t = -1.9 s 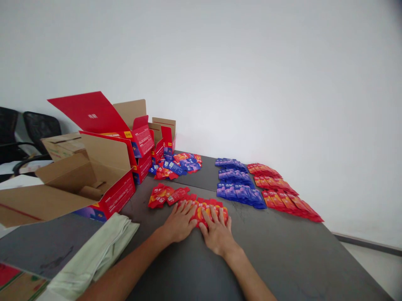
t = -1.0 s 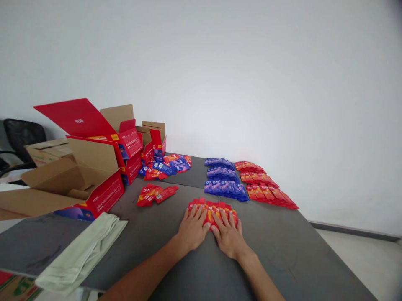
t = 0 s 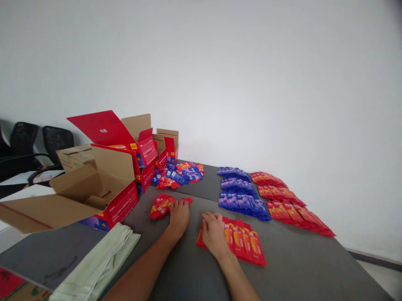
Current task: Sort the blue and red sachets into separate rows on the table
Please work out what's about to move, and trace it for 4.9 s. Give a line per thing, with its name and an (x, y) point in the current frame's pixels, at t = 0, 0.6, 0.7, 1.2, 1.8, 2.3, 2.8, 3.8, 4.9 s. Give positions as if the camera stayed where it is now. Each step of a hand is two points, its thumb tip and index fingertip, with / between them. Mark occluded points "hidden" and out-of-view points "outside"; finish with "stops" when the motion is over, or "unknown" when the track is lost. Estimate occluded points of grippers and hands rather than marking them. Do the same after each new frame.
red sachet: (183, 202) (207, 216) (208, 218) (202, 222) (198, 219) (196, 219) (193, 222) (248, 238) (250, 241)
left hand: (185, 207)/(187, 204) (202, 206)/(203, 210) (204, 207)/(205, 211) (200, 203)/(198, 211) (194, 199)/(192, 207) (193, 200)/(192, 207) (194, 198)/(195, 203) (249, 236)/(244, 221) (250, 242)/(254, 237)
right hand: (208, 219)/(201, 214) (216, 211)/(212, 213) (216, 211)/(212, 217) (208, 216)/(210, 227) (203, 220)/(207, 231) (201, 222)/(201, 234) (196, 228)/(196, 239) (255, 236)/(252, 234) (259, 241)/(255, 233)

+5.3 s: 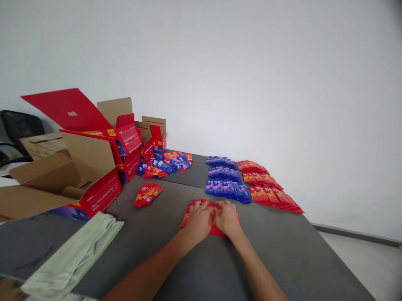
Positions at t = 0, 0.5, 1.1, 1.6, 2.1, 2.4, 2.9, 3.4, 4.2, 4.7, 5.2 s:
red sachet: (151, 194) (150, 190) (162, 191) (190, 199) (191, 202) (186, 205) (185, 207) (184, 215) (189, 218) (192, 215) (190, 207)
left hand: (209, 216)/(215, 211) (160, 195)/(161, 191) (156, 192)/(160, 188) (182, 193)/(187, 189) (184, 189)/(185, 193) (181, 186)/(183, 192) (186, 191)/(186, 198) (186, 194)/(190, 196) (189, 194)/(187, 202) (191, 196)/(189, 206) (185, 192)/(185, 201)
right hand: (218, 208)/(215, 204) (174, 203)/(173, 198) (177, 201)/(174, 195) (196, 197)/(192, 195) (194, 203)/(194, 208) (184, 214)/(186, 218) (184, 203)/(187, 212) (185, 201)/(184, 209) (191, 200)/(187, 207) (198, 196)/(195, 203) (197, 198)/(197, 206)

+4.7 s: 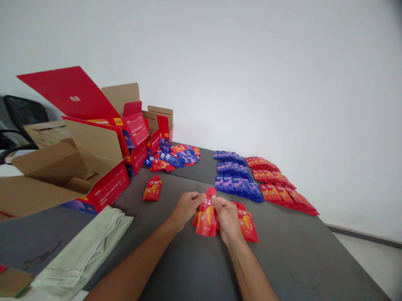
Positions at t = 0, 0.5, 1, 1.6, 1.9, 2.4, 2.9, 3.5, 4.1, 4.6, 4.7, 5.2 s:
red sachet: (207, 215) (205, 206) (224, 207) (244, 220) (247, 223) stops
red sachet: (153, 189) (153, 189) (153, 189) (153, 189) (153, 189) (153, 189) (153, 189) (151, 187) (171, 191) (209, 191) (213, 192) (210, 206)
left hand: (206, 195)/(204, 205) (200, 190)/(199, 200) (215, 202)/(214, 197) (231, 214)/(232, 211) (233, 216)/(233, 217) (238, 242)/(245, 223) (235, 234)/(240, 212) (166, 192)/(166, 185) (169, 195)/(167, 184) (210, 198)/(209, 191) (216, 199)/(214, 192) (216, 192)/(214, 193)
right hand: (215, 196)/(211, 203) (214, 197)/(213, 206) (231, 202)/(227, 203) (249, 220)/(243, 213) (252, 221)/(246, 215) (255, 230)/(243, 214) (248, 216)/(241, 205) (190, 198)/(189, 190) (186, 204)/(185, 195) (210, 201)/(208, 203) (215, 204)/(212, 204) (210, 220)/(214, 226)

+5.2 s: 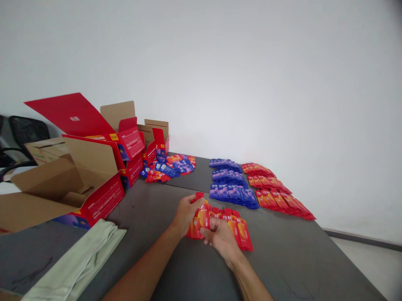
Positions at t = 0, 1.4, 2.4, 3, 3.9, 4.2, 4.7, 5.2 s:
red sachet: (202, 215) (202, 230) (204, 226) (202, 211) (195, 209) (197, 212) (194, 216) (203, 208)
left hand: (204, 199)/(204, 201) (203, 203)/(199, 211) (202, 202)/(198, 213) (198, 199)/(195, 210) (197, 197)/(203, 199) (197, 197)/(204, 199) (195, 198)/(195, 200) (201, 203)/(194, 198)
right hand: (199, 228)/(203, 235) (206, 216)/(205, 225) (210, 214)/(210, 225) (199, 223)/(201, 225) (198, 229)/(201, 207) (204, 217)/(203, 230) (201, 220)/(203, 237) (208, 217)/(204, 223)

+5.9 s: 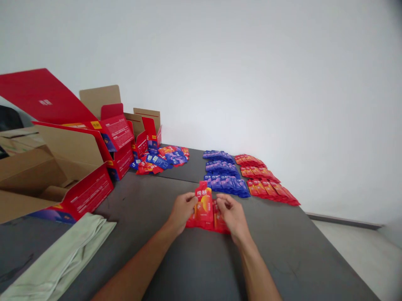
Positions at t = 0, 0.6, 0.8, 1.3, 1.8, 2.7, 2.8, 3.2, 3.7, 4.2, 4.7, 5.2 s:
red sachet: (203, 203) (214, 212) (222, 217) (221, 217) (230, 216) stops
small bunch of red sachets: (148, 169) (148, 169) (148, 169) (148, 169) (148, 169) (145, 168) (145, 167) (145, 167) (150, 172) (154, 193) (160, 208) (156, 206)
red sachet: hidden hidden hidden hidden hidden hidden hidden hidden hidden hidden (163, 200) (181, 199)
left hand: (201, 198)/(203, 199) (209, 206)/(211, 199) (209, 207)/(211, 209) (215, 240)/(219, 214) (216, 235)/(219, 209) unknown

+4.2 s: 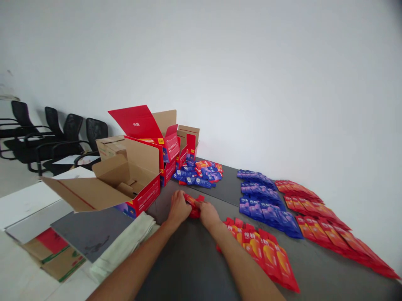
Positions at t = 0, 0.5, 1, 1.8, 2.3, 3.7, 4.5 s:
small bunch of red sachets: (193, 207) (201, 224) (198, 220) stops
red sachet: hidden (204, 217) (226, 222) (253, 223) (240, 226) (250, 239) (255, 247)
left hand: (187, 204)/(187, 195) (196, 217)/(201, 218) (225, 222)/(223, 225) (257, 243)/(254, 226) (240, 218)/(238, 219) (249, 240)/(248, 240) (241, 238)/(245, 233)
right hand: (200, 210)/(195, 205) (214, 230)/(204, 213) (240, 216)/(236, 221) (259, 223)/(258, 229) (243, 231)/(245, 237) unknown

